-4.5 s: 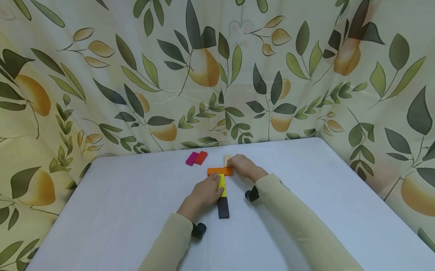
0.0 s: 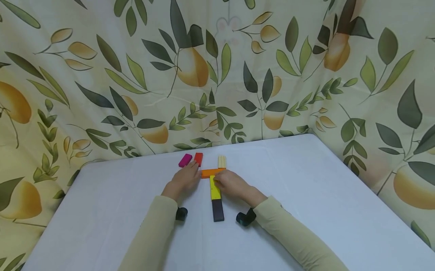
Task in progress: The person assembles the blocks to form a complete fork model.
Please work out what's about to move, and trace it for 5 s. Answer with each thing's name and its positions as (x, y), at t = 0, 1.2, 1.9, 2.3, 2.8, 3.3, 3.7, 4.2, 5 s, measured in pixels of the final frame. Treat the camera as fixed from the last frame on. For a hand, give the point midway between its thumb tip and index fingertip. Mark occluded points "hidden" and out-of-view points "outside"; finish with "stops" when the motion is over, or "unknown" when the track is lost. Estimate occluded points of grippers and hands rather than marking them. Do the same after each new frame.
red block: (198, 159) (203, 160) (207, 161) (207, 161) (207, 161) (209, 161) stops
left hand: (208, 168) (214, 168) (217, 169) (213, 165) (215, 167) (218, 168) stops

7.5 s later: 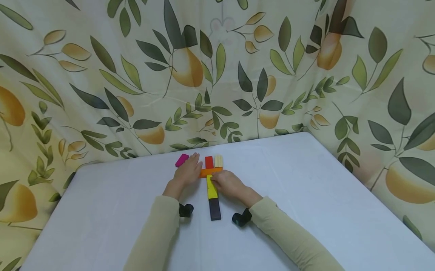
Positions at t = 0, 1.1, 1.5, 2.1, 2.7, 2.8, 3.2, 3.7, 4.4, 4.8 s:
magenta block: (181, 160) (183, 161) (184, 162) (186, 165) (186, 165) (186, 164) (188, 164) (190, 163) stops
left hand: (208, 159) (192, 164) (193, 167) (193, 167) (193, 167) (194, 167) (196, 167) (198, 166) stops

